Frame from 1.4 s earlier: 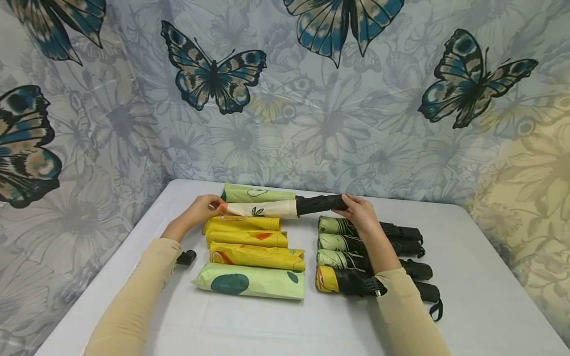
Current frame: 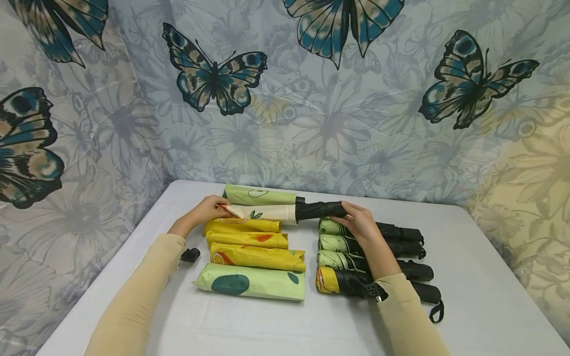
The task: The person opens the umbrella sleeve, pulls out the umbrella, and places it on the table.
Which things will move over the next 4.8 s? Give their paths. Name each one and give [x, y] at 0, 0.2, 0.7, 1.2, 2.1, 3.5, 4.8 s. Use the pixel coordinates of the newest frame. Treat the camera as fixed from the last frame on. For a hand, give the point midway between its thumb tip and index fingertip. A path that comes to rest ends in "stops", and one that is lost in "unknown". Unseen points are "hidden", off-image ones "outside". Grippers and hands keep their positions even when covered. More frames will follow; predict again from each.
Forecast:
black folded umbrella with yellow-orange tip: [317, 210] [319, 210] [324, 209] [337, 206] [366, 210] [367, 215] [366, 216]
left hand: [238, 213] [237, 213] [233, 213] [231, 213] [231, 213] [232, 213] [237, 191]
right hand: [351, 202] [356, 202] [365, 200] [383, 194] [419, 201] [424, 217] [404, 200]

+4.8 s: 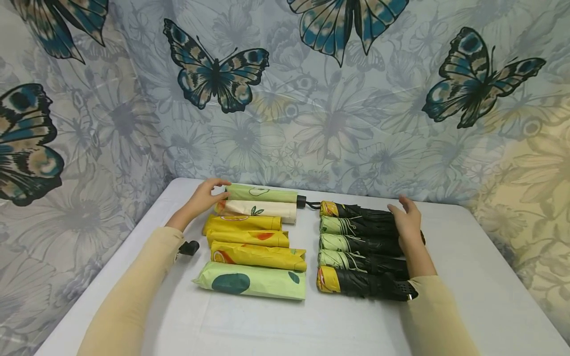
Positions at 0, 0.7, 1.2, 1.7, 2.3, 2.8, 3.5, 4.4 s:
right hand: [407, 200] [348, 193] [320, 195] [312, 200] [312, 199] [312, 198] [309, 197] [318, 193]

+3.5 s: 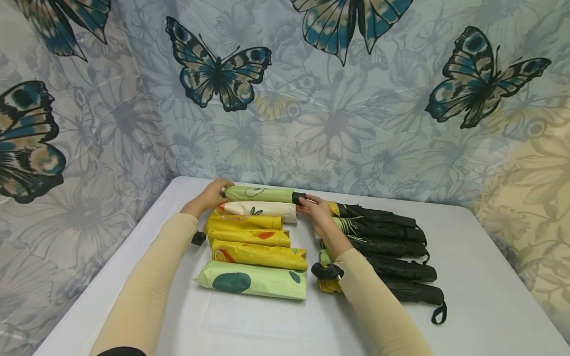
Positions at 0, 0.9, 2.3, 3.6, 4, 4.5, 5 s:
black folded umbrella with yellow tip: [298, 198] [304, 196] [320, 193] [363, 193] [365, 199] [366, 201] hidden
right hand: [311, 196] [320, 192] [359, 185] [420, 188] [420, 191] [420, 198] unknown

